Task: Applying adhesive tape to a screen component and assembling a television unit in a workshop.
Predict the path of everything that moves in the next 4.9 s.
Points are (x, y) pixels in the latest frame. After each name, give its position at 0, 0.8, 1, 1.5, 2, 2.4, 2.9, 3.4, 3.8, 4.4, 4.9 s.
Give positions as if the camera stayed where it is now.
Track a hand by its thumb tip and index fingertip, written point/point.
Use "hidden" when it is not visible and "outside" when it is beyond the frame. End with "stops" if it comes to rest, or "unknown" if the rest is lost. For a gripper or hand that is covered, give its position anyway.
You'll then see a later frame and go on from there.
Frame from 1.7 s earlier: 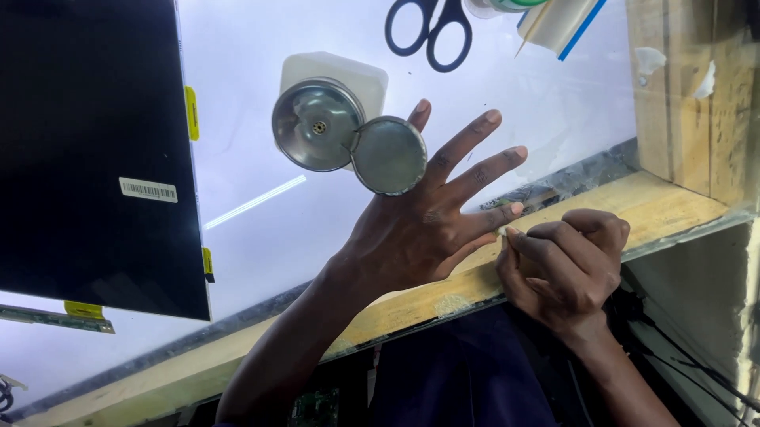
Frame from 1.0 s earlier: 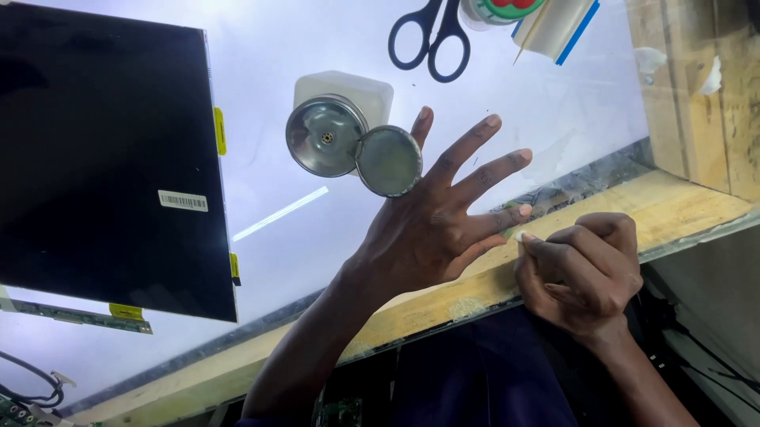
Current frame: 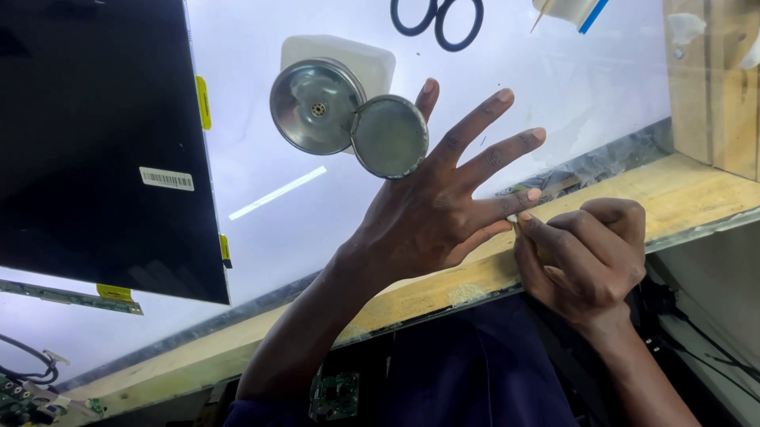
small white cotton wad: (513, 218) (546, 223) (579, 246) (567, 247) (554, 247) (542, 248) (543, 243) (527, 232) (508, 227) (517, 223) (528, 222)
left hand: (518, 225)/(537, 198) (512, 229)/(536, 204) (514, 227)/(528, 217) unknown
right hand: (528, 216)/(528, 228) (555, 217)/(557, 237) (584, 250)/(588, 246) unknown

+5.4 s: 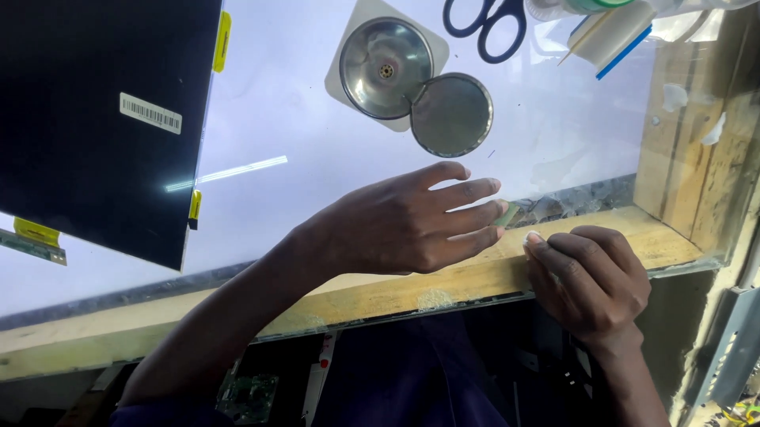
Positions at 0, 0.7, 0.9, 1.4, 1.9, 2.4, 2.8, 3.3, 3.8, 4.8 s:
small white cotton wad: (528, 238) (499, 230) (504, 232) (498, 234) (504, 232) (515, 229) (516, 233) (523, 232) (496, 225) (509, 226)
left hand: (481, 223)/(493, 231) (452, 219)/(476, 221) (448, 220)/(478, 221) (455, 223)/(467, 230) (455, 219)/(466, 231) (454, 223)/(463, 232) (452, 228)/(464, 233) (451, 233)/(466, 235) (449, 228)/(471, 233) (453, 227)/(471, 232)
right hand: (529, 242)/(533, 248) (507, 235)/(504, 234) (517, 235)/(507, 237) (516, 247)/(502, 237) (523, 248)/(505, 236) (515, 226)/(518, 234) (515, 233)/(521, 242) (524, 230)/(526, 242) (508, 235)/(498, 231) (514, 229)/(509, 234)

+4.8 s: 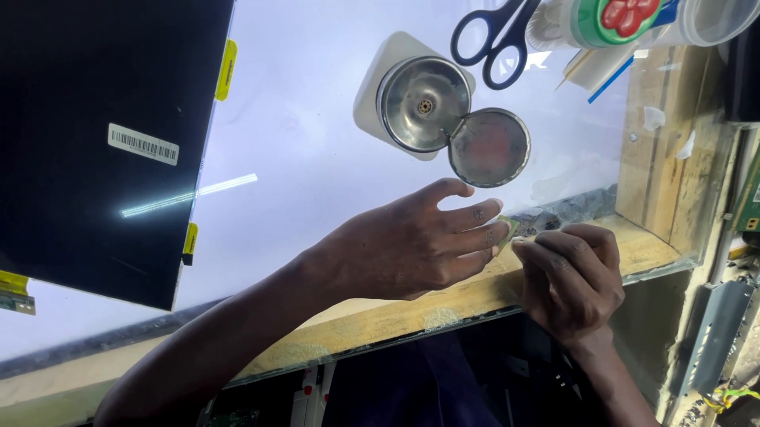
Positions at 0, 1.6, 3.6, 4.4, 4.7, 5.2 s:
small white cotton wad: (518, 241) (519, 242) outside hidden hidden hidden
left hand: (465, 245)/(483, 249) (472, 244)/(486, 248) outside unknown
right hand: (523, 244)/(518, 248) (524, 243)/(520, 248) outside outside outside unknown

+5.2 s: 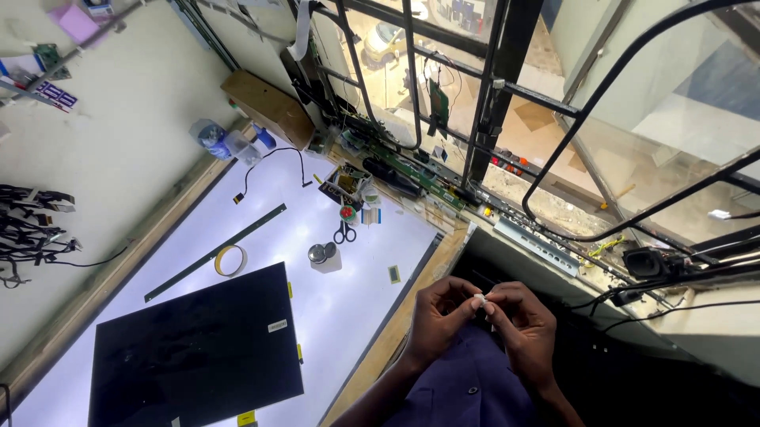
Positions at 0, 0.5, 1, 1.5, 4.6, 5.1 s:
left hand: (481, 298)/(480, 296) (481, 296)/(479, 298) (475, 300)/(480, 310) (466, 302)/(468, 312) unknown
right hand: (487, 302)/(486, 304) (487, 301)/(486, 312) (481, 308)/(475, 299) (471, 313)/(466, 300) unknown

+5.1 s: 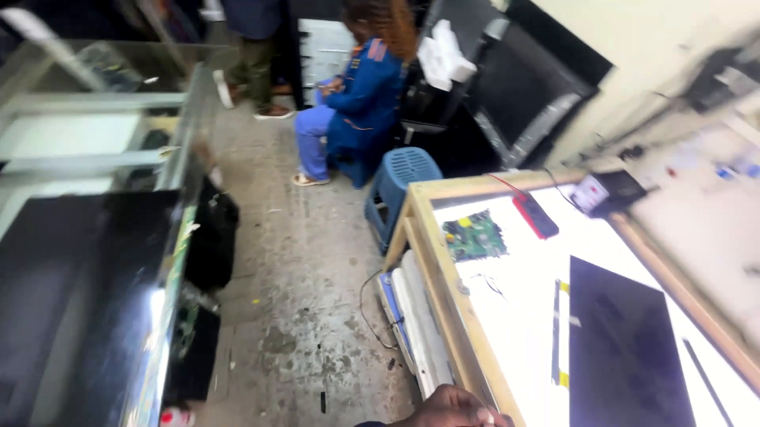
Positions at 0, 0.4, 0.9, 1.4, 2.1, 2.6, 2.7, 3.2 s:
left hand: (494, 417)/(505, 421) outside outside outside outside outside outside outside

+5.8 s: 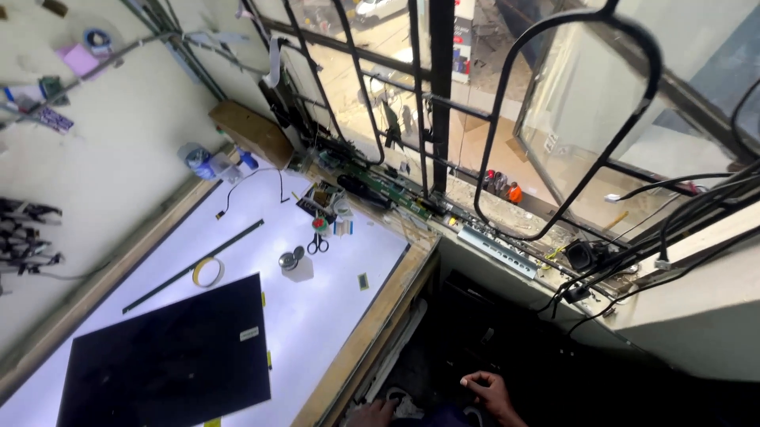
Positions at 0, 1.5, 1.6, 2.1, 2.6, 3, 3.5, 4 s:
left hand: outside/(401, 402) (346, 285)/(350, 275) (346, 285)/(349, 276) (344, 284)/(348, 278) stops
right hand: (462, 378)/(461, 380) (355, 270)/(357, 270) stops

